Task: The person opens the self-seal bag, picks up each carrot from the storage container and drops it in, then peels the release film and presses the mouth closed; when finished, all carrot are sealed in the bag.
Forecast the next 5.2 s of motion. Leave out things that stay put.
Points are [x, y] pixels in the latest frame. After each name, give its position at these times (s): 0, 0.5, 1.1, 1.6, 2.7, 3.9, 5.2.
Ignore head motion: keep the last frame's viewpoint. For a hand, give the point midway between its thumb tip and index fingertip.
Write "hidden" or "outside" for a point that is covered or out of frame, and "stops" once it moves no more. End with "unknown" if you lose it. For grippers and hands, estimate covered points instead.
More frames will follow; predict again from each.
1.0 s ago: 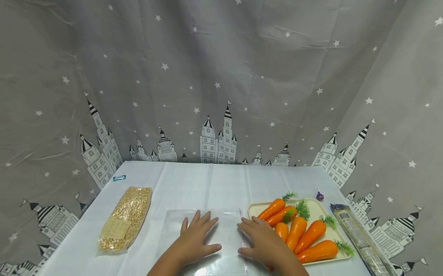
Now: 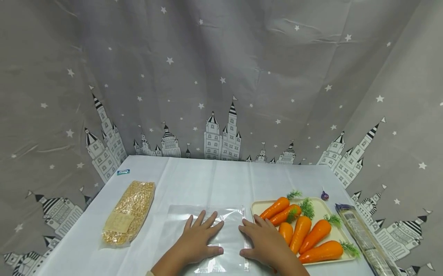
left hand: [217, 235] [214, 230] [213, 226] stops
right hand: [230, 241] [230, 241] [230, 240] [233, 234] [283, 226] [319, 250] [323, 249]

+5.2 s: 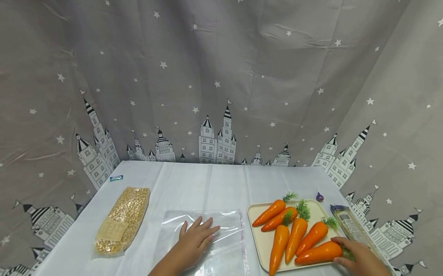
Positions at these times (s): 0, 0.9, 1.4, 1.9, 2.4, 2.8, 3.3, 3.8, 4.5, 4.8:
orange carrot with green top: [320, 254] [306, 242] [291, 236] [275, 231] [260, 230] [250, 230] [238, 231] [229, 235] [221, 237] [219, 237]
right hand: [320, 250] [310, 241] [293, 233] [277, 229] [263, 227] [252, 227] [241, 227] [230, 230] [220, 232] [217, 233]

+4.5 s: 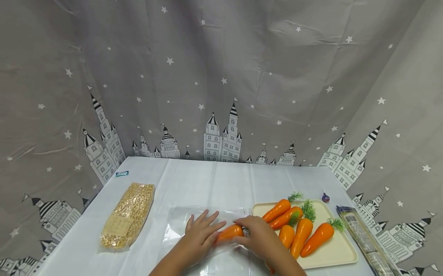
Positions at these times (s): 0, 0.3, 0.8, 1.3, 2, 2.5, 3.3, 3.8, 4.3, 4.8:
right hand: [224, 230] [221, 231] [223, 236] [225, 236] [249, 229] [281, 229] [307, 230] [312, 229] stops

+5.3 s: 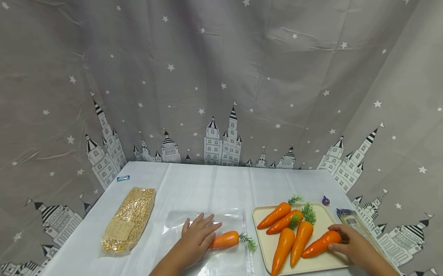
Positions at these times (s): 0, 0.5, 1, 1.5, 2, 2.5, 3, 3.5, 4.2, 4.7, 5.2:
orange carrot with green top: [323, 244] [324, 241] [316, 232] [301, 226] [286, 224] [275, 221] [266, 220] [258, 220] [248, 221] [241, 222] [236, 223]
right hand: [318, 236] [322, 233] [313, 227] [300, 220] [286, 217] [274, 216] [266, 214] [257, 214] [246, 215] [239, 217] [234, 218]

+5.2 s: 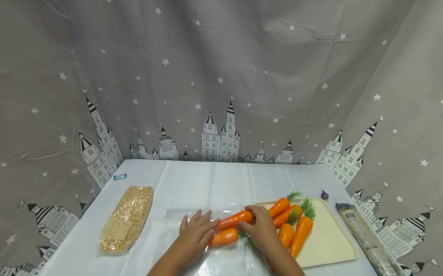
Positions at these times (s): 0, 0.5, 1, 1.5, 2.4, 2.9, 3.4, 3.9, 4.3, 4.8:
clear self-seal plastic bag: [204, 238] [203, 239] [203, 239] [203, 239] [204, 239] [205, 239] [205, 239] [206, 238] [206, 238] [218, 233]
orange carrot with green top: [219, 239] [219, 239] [219, 239] [219, 239] [219, 239] [219, 239] [219, 239] [218, 239] [219, 239] [227, 235]
orange carrot with green top: [235, 220] [229, 223] [222, 223] [221, 225] [222, 224] [222, 224] [222, 224] [221, 224] [220, 224] [223, 218]
left hand: [210, 224] [210, 224] [209, 225] [210, 225] [209, 224] [203, 209] [211, 201] [214, 206] [212, 207] [206, 199]
right hand: [233, 215] [230, 218] [229, 221] [227, 221] [243, 230] [239, 269] [228, 269] [225, 258] [225, 256] [241, 236]

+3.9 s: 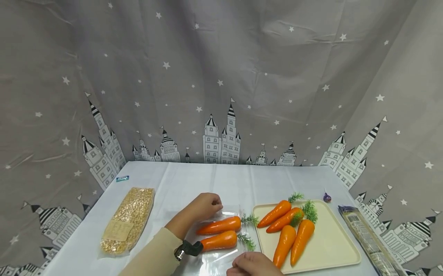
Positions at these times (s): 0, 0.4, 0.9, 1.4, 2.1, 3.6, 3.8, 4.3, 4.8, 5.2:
clear self-seal plastic bag: [206, 241] [206, 241] [218, 235] [224, 225] [231, 211] [230, 210] [229, 210] [227, 209] [225, 209] [222, 209]
orange carrot with green top: [218, 242] [218, 242] [227, 237] [234, 228] [239, 223] [229, 225] [228, 225] [227, 224] [226, 228] [226, 231]
left hand: [214, 208] [213, 209] [206, 201] [195, 194] [191, 189] [195, 178] [195, 178] [194, 178] [197, 177] [200, 179]
right hand: [225, 261] [225, 258] [241, 238] [253, 213] [258, 197] [258, 192] [263, 189] [222, 192] [200, 183] [199, 179]

